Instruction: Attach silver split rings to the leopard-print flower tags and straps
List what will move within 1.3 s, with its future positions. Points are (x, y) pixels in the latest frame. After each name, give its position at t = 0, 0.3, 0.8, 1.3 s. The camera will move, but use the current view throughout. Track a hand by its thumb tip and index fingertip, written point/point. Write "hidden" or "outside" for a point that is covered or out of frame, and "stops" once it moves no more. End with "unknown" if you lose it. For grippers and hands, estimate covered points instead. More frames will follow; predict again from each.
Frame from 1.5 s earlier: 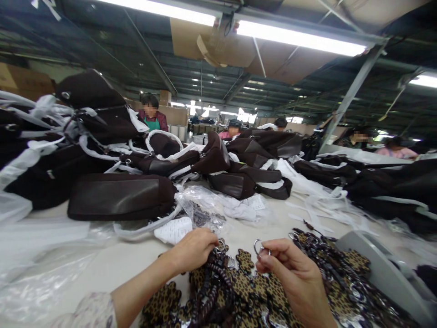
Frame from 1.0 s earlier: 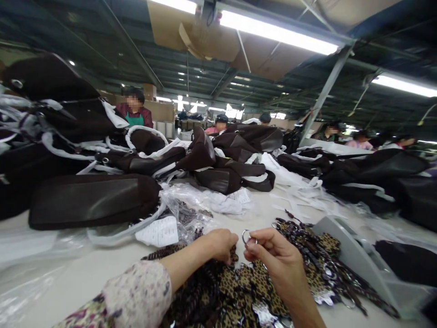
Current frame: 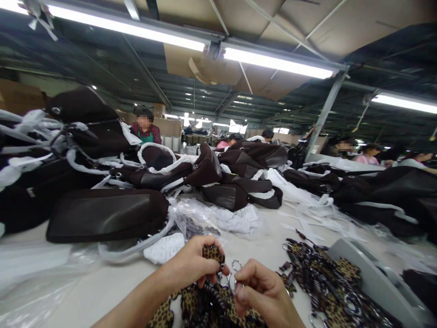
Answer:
left hand: (218, 267)/(223, 255) (220, 269)/(226, 269) (230, 271)/(232, 270) (225, 279)/(232, 279)

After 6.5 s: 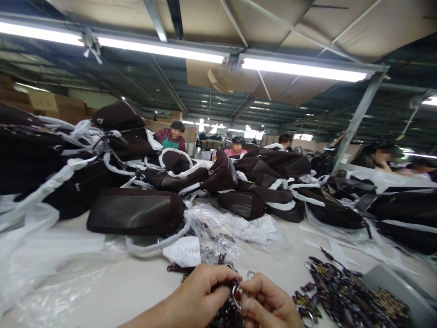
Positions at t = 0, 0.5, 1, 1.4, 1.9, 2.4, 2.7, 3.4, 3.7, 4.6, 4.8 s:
silver split ring: (237, 294) (262, 271) hidden hidden hidden hidden hidden hidden hidden hidden hidden
leopard-print flower tag: (227, 308) (251, 303) hidden hidden hidden hidden hidden hidden hidden hidden hidden
dark braided strap: (225, 290) (239, 293) hidden hidden hidden hidden hidden hidden hidden hidden hidden
silver split ring: hidden hidden (253, 278) (253, 281) (231, 287) (229, 291) (227, 292) (228, 293) (231, 290) (248, 281) (247, 279)
left hand: (228, 293)/(250, 297) (230, 302)/(257, 278) (211, 256)/(218, 261) (209, 264)/(217, 271) (234, 295)/(231, 294) (231, 294)/(228, 294) (230, 295)/(227, 296) (232, 296)/(228, 297) (230, 296)/(230, 291) (219, 258)/(221, 262) (217, 265)/(220, 255)

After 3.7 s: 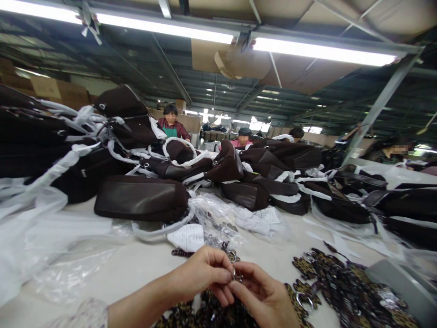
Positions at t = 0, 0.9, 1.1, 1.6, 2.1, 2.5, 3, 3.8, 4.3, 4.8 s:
silver split ring: (236, 277) (252, 268) (252, 266) (258, 266) (262, 265) (270, 266) (274, 267) stops
leopard-print flower tag: hidden hidden hidden hidden hidden hidden hidden (242, 259) (245, 278) (241, 274)
left hand: (233, 281)/(233, 276) (221, 245)/(223, 248) (219, 251)/(222, 242) (224, 255)/(227, 248) (230, 238)/(234, 241) (224, 247)/(234, 254) (254, 309)/(262, 321) (241, 268)/(243, 260) (252, 273)/(249, 261) (251, 269)/(241, 258)
right hand: (230, 282)/(229, 270) (248, 271)/(240, 261) (249, 271)/(240, 261) (254, 269)/(246, 259) (256, 267)/(248, 257) (262, 265)/(254, 255) (267, 266)/(259, 255) (271, 266)/(262, 255) (270, 268)/(259, 257) (267, 269)/(254, 256)

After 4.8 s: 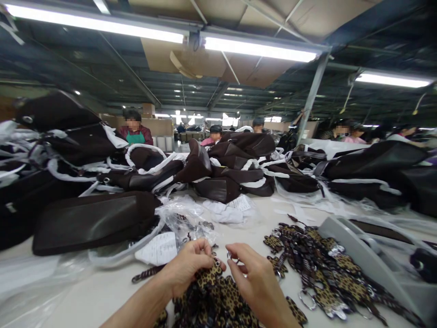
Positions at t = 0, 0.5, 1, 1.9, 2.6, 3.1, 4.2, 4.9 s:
silver split ring: (232, 257) (224, 260) (220, 257) (212, 254) (213, 256) (213, 262) (217, 265) (220, 267)
leopard-print flower tag: (209, 275) (207, 278) (207, 277) (202, 272) (203, 271) (200, 275) (201, 276) hidden
left hand: (217, 267)/(209, 258) (214, 269)/(209, 258) (217, 265)/(210, 252) (215, 263)/(207, 251) (211, 262)/(205, 254) (210, 271)/(209, 258) (209, 271)/(209, 261) (219, 268)/(213, 270)
right hand: (235, 260)/(222, 252) (228, 263)/(215, 254) (225, 262)/(213, 252) (224, 266)/(211, 252) (224, 266)/(212, 251) (222, 273)/(207, 261) (221, 261)/(214, 262) (215, 278)/(215, 267)

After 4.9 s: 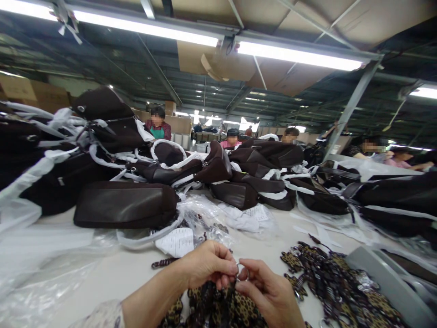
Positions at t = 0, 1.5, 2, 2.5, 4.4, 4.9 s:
silver split ring: (241, 272) hidden hidden (263, 279) hidden (241, 285)
left hand: (242, 272)/(233, 272) (195, 231)/(201, 237) (181, 255)/(192, 253) unknown

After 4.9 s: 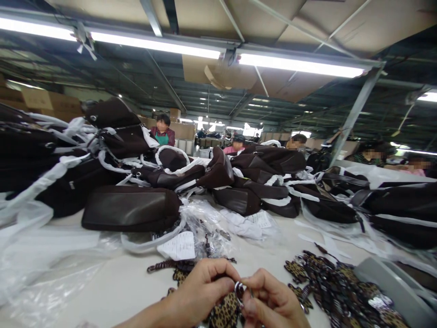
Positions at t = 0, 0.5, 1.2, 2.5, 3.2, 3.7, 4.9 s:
silver split ring: (240, 290) (239, 285) (269, 261) hidden hidden hidden hidden
leopard-print flower tag: (225, 310) (226, 306) (249, 296) hidden hidden hidden hidden
dark braided strap: (229, 282) (230, 276) (244, 278) hidden hidden hidden hidden
silver split ring: hidden hidden hidden (224, 285) (227, 281) (228, 282) (247, 281)
left hand: (233, 285)/(240, 288) (230, 277)/(235, 276) (230, 286)/(245, 266) (221, 278)/(224, 279) (228, 279)/(223, 282) (231, 283)/(224, 286) (209, 254)/(207, 268)
right hand: (241, 298)/(241, 298) (240, 293)/(238, 291) (267, 265)/(271, 261) (221, 283)/(226, 282) (233, 287)/(229, 274) (233, 285)/(235, 282) (248, 284)/(249, 286)

